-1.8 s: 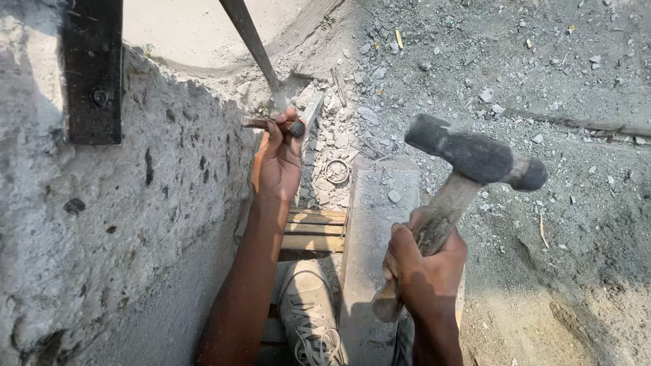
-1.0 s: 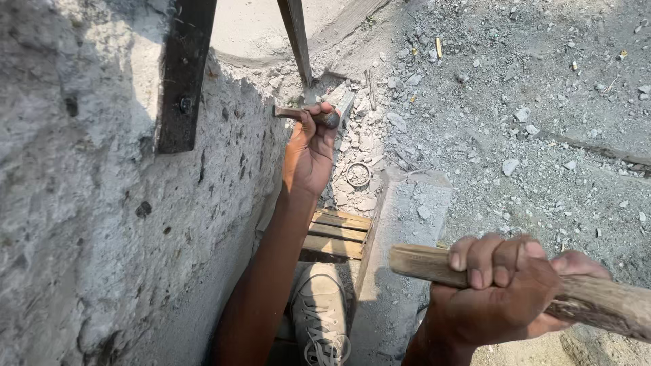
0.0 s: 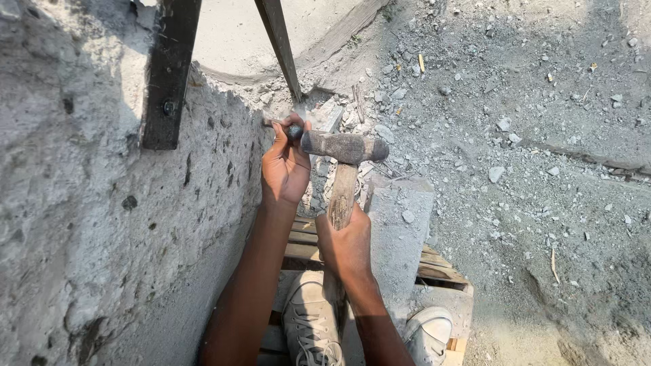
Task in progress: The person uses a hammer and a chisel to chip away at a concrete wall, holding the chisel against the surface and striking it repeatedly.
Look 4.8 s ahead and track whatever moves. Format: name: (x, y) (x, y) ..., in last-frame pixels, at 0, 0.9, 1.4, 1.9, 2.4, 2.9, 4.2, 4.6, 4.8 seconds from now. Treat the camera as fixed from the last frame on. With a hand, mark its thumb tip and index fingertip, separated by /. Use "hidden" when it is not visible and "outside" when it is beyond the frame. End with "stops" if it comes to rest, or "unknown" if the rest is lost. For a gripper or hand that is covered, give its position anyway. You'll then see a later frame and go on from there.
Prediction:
ball-peen hammer with wooden handle: (343, 188) (363, 201) (547, 238) (322, 188) (495, 206) (590, 290) (395, 234) (414, 233) (413, 235)
short steel chisel: (281, 127) (271, 131) (291, 124) (288, 122) (299, 140) (291, 141) (287, 191) (310, 189) (305, 184)
left hand: (281, 119)/(293, 115) (266, 127)/(278, 120) (291, 127)/(300, 121) (288, 130)/(295, 126) (302, 143)/(310, 136) (292, 142)/(301, 138) (283, 200)/(296, 207) (309, 190)/(320, 193) (309, 190)/(315, 189)
right hand: (323, 212)/(330, 203) (338, 224)/(347, 220) (465, 242)/(481, 249) (313, 217)/(324, 202) (424, 228)/(434, 232) (519, 262)/(539, 274) (382, 263)/(384, 254) (396, 265)/(425, 292) (391, 267)/(429, 294)

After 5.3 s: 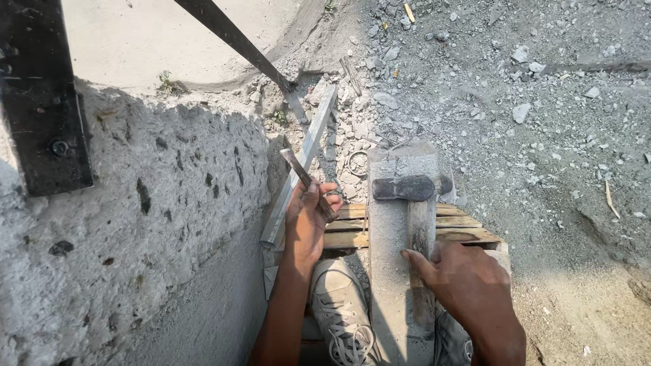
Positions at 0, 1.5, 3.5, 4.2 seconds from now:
ball-peen hammer with wooden handle: (418, 229) (408, 233) (333, 187) (519, 210)
short steel chisel: (308, 184) (296, 172) (273, 143) (268, 148)
left hand: (312, 183)/(320, 180) (283, 158)/(296, 155) (271, 143)/(274, 134) (261, 151)/(267, 144)
right hand: (405, 260)/(438, 275) (393, 259)/(429, 253) (315, 203)/(322, 194) (398, 217)/(409, 222)

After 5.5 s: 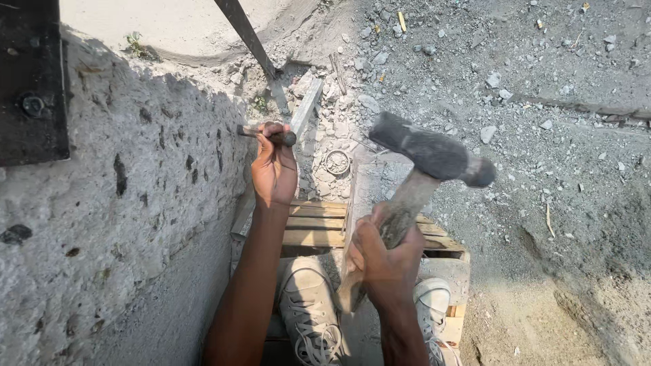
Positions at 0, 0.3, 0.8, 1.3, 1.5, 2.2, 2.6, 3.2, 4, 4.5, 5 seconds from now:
ball-peen hammer with wooden handle: (409, 198) (323, 191) (324, 194) (313, 188) (335, 207) (500, 221) (514, 252) (318, 194) (463, 209) (402, 199) (354, 197)
short steel chisel: (265, 134) (270, 134) (271, 134) (259, 131) (286, 166) (277, 139) (279, 140) (266, 138) (264, 140) (261, 142) (262, 136)
left hand: (259, 138)/(264, 130) (264, 133)/(271, 125) (263, 133)/(269, 126) (259, 145)/(265, 140) (278, 165)/(285, 158) (268, 140)/(282, 136) (270, 141)/(279, 137) (261, 137)/(269, 136) (255, 139)/(261, 136) stops
right hand: (364, 225)/(370, 227) (324, 200)/(342, 197) (309, 203)/(324, 198) (307, 212)/(320, 205) (316, 238)/(319, 226) (431, 251)/(442, 251) (403, 229)/(427, 230) (320, 213)/(331, 212) (388, 234)/(400, 241) (354, 225)/(365, 224) (329, 226)/(335, 229)

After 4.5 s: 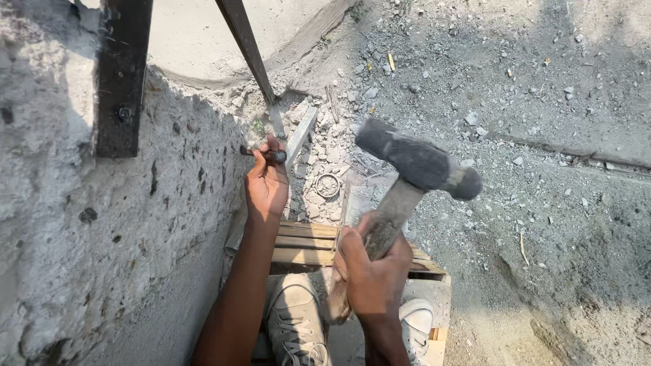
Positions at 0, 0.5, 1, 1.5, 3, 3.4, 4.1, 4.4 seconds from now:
ball-peen hammer with wooden handle: (395, 208) (350, 207) (334, 229) (486, 212) (360, 295) (367, 300) (364, 294) (370, 286)
short steel chisel: (262, 154) (263, 148) (268, 157) (279, 141) (269, 153) (270, 158) (266, 149) (279, 131)
left hand: (256, 147)/(262, 146) (257, 150)/(262, 147) (258, 156)/(264, 153) (269, 168)/(274, 164) (283, 166)/(279, 162) (279, 171)/(277, 162) (272, 149)/(268, 147) (286, 128)/(283, 125)
right hand: (350, 230)/(360, 230) (326, 232)/(330, 236) (308, 248)/(319, 246) (412, 234)/(418, 237) (343, 307)/(373, 308) (350, 313)/(377, 304) (348, 302)/(375, 305) (352, 298)/(377, 300)

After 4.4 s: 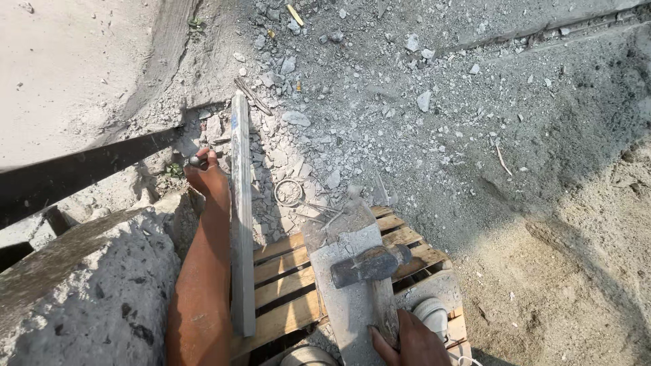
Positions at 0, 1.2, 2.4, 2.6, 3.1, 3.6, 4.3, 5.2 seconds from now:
ball-peen hammer with wooden handle: (384, 305) (394, 299) outside (319, 345) outside (412, 345) (334, 323) (334, 353)
short steel chisel: (201, 160) (269, 340) (226, 275) (218, 270) (230, 283) (224, 271) (206, 275) (266, 333)
left hand: (208, 152)/(203, 150) (313, 348)/(285, 334) (222, 278)/(228, 265) (216, 276)/(221, 266) (226, 286)/(231, 278) (220, 275)/(229, 267) (197, 278)/(201, 271) (293, 335)/(293, 302)
right hand: (374, 332)/(396, 313) (384, 343)/(422, 348) outside outside outside (341, 363)/(352, 365) (318, 361)/outside outside

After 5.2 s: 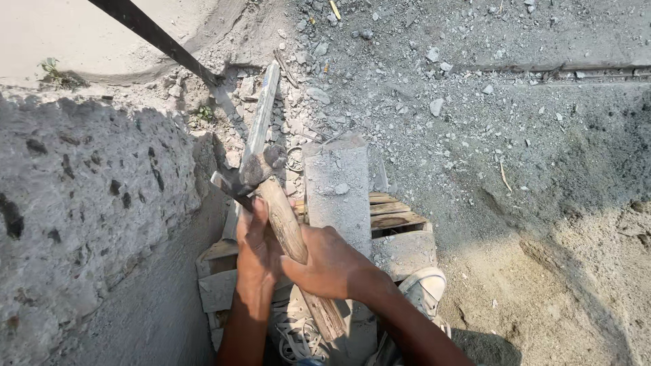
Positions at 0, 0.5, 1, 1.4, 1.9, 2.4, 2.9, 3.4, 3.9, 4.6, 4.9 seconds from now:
ball-peen hammer with wooden handle: (285, 224) (276, 225) (251, 230) (252, 235) (267, 232) (282, 216) (309, 182) (364, 167) (438, 202) (446, 204) (287, 207)
short steel chisel: (235, 194) (238, 184) (213, 180) (216, 188) (234, 188) (240, 184) (241, 179) (235, 174) (229, 173) (223, 159) (213, 164)
long grey concrete block: (341, 222) (344, 231) (364, 248) (367, 251) (364, 243) (354, 239) stops
left hand: (255, 200)/(265, 184) (258, 197)/(267, 192) (239, 195)/(249, 195) (239, 200)/(256, 201) (251, 196)/(265, 197) (263, 193)/(275, 192) (239, 178)/(249, 175) (233, 173)/(239, 166) (230, 174)/(233, 169) (215, 163)/(222, 159) (205, 166)/(212, 159)
right hand: (287, 258)/(303, 254) (354, 161)/(357, 170) (383, 164)/(388, 190) (386, 166)/(385, 177) (384, 154)/(384, 162) (275, 235)/(288, 216) (293, 227)/(302, 206) (339, 215)/(344, 194) (381, 211)/(403, 204) (358, 210)/(373, 209) (273, 240)/(280, 240)

